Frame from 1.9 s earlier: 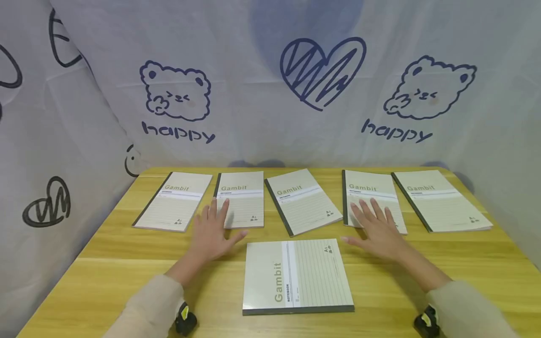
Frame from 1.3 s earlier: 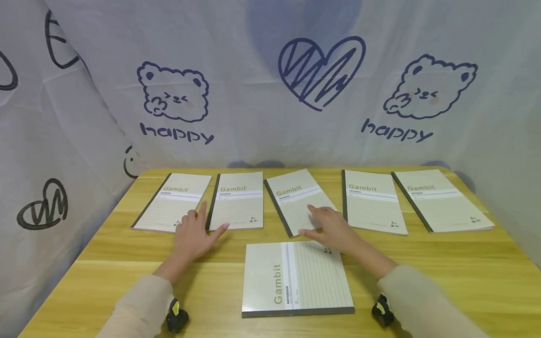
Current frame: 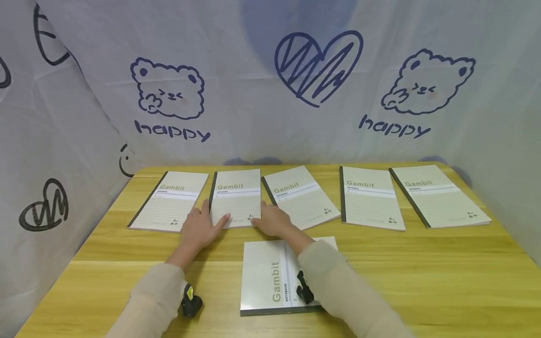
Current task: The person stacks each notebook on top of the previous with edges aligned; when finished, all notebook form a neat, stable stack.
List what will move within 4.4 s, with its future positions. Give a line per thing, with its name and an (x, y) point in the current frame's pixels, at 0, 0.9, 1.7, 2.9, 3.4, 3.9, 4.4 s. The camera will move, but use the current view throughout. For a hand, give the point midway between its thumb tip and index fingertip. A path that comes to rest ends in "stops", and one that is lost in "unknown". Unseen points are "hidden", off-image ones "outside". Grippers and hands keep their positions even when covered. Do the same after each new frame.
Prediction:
white Gambit notebook: (235, 197) (234, 198) (232, 196) (264, 191) (283, 196) (296, 197) (298, 197)
left hand: (217, 205) (215, 208) (209, 202) (246, 208) (269, 212) (283, 215) (285, 213)
right hand: (256, 208) (249, 214) (253, 208) (292, 200) (312, 203) (324, 203) (324, 201)

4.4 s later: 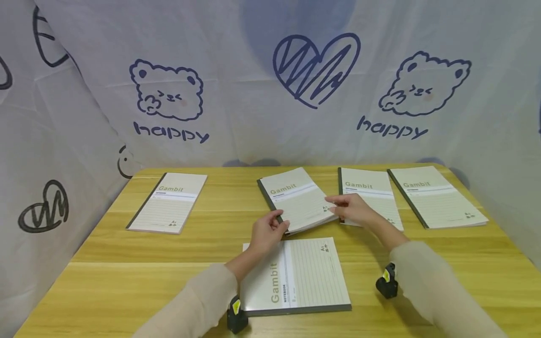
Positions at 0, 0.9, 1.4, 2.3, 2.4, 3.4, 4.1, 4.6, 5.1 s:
left hand: (284, 214) (283, 213) (285, 213) (288, 216) (288, 217) (268, 231) (272, 273) (275, 293) (268, 290)
right hand: (323, 202) (324, 201) (325, 206) (325, 209) (325, 210) (311, 229) (308, 239) (307, 241) (309, 248)

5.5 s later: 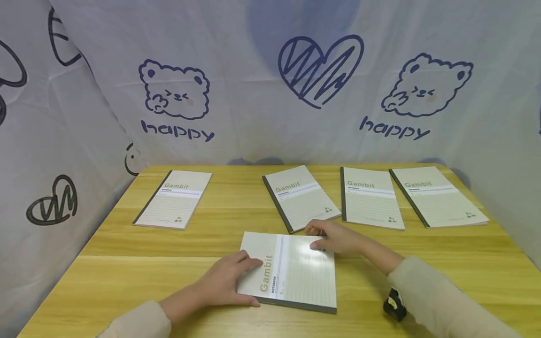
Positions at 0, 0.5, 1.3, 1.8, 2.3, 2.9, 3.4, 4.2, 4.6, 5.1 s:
white Gambit notebook: (287, 269) (281, 261) (277, 237) (278, 220) (284, 209) (295, 191) (301, 190) (299, 196) stops
left hand: (261, 277) (253, 267) (243, 244) (257, 236) (266, 229) (279, 210) (285, 207) stops
right hand: (304, 236) (303, 230) (306, 220) (303, 212) (310, 207) (322, 194) (326, 192) (326, 196) stops

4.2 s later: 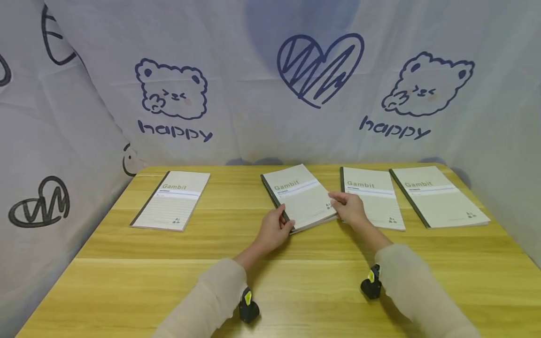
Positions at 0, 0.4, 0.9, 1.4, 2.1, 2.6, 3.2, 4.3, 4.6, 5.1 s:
white Gambit notebook: (172, 199) (172, 199) (172, 199) (172, 199) (172, 199) (172, 199) (173, 199) (179, 202) (180, 202) (186, 204)
left hand: (287, 210) (286, 211) (286, 211) (287, 212) (240, 204) (196, 212) (175, 216) (184, 223) (186, 225) (193, 227)
right hand: (326, 196) (325, 197) (325, 198) (324, 200) (305, 200) (276, 219) (243, 231) (215, 235) (214, 234) unknown

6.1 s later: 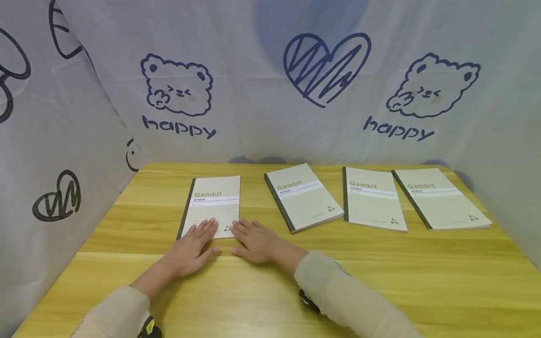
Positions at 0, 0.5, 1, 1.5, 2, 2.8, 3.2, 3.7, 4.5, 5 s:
white Gambit notebook: (211, 206) (223, 210) (229, 214) (235, 218) (239, 220) (240, 220) (239, 220) (238, 220) (239, 211) (246, 205)
left hand: (219, 231) (211, 223) (209, 226) (217, 231) (222, 232) (217, 229) (219, 231) (216, 230) (216, 219) (220, 215)
right hand: (232, 235) (243, 239) (252, 243) (260, 246) (264, 247) (261, 227) (256, 231) (256, 231) (263, 222) (272, 216)

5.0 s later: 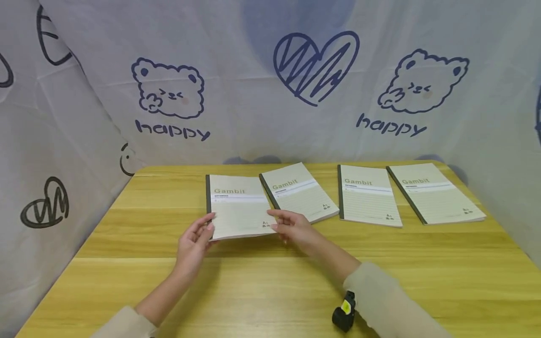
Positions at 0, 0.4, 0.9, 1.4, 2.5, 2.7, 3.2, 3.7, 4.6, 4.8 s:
white Gambit notebook: (241, 206) (248, 190) (269, 183) (287, 180) (297, 192) stops
left hand: (215, 217) (226, 209) (251, 202) (274, 197) (285, 206) stops
right hand: (268, 216) (279, 198) (299, 188) (318, 183) (324, 193) (324, 195) (324, 195) (324, 196) (323, 200) (326, 202)

